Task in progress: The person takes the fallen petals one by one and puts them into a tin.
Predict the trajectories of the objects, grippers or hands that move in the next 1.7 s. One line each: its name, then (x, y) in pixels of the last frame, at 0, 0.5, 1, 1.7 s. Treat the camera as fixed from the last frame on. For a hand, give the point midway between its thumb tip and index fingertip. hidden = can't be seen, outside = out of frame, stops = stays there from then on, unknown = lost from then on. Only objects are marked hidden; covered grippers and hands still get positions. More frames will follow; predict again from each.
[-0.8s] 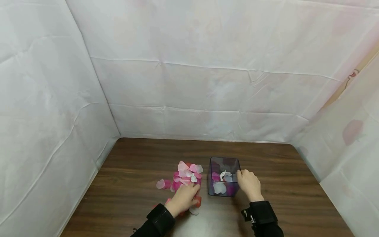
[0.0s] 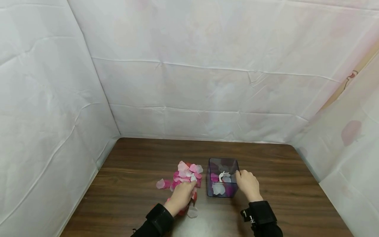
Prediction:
red petal with pale edge: (195, 196) (196, 173) (216, 161) hidden
left hand: (194, 189) (195, 170) (217, 162) (225, 178)

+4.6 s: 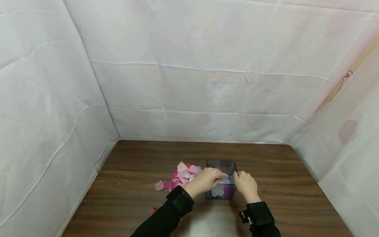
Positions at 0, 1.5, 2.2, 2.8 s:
pink petal: hidden (191, 185) (220, 165) (215, 190)
left hand: (224, 178) (194, 186) (224, 166) (225, 174)

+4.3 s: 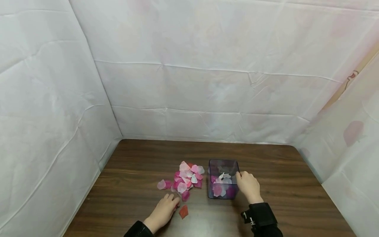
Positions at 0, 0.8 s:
hot pink petal: (177, 205) (180, 192)
left hand: (176, 210) (181, 195)

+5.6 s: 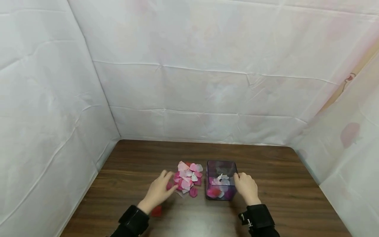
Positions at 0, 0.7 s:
left hand: (176, 183) (159, 208)

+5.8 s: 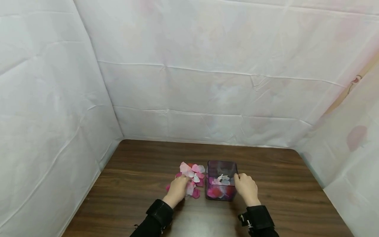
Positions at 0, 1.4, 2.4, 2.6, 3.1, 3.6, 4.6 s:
light pink petal: (189, 184) (190, 167) hidden hidden hidden hidden hidden
soft pink petal: hidden hidden hidden hidden (185, 180) (187, 169) (219, 180)
left hand: (187, 184) (190, 167) (216, 173) (197, 173) (187, 183) (189, 174) (219, 179)

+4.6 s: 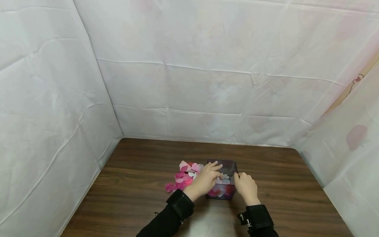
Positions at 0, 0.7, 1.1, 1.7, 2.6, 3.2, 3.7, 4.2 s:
magenta petal: hidden hidden (186, 180) (185, 172) (218, 170) (213, 190) stops
left hand: (219, 178) (190, 185) (188, 185) (185, 175) (219, 171) (205, 169) (171, 187) (168, 195)

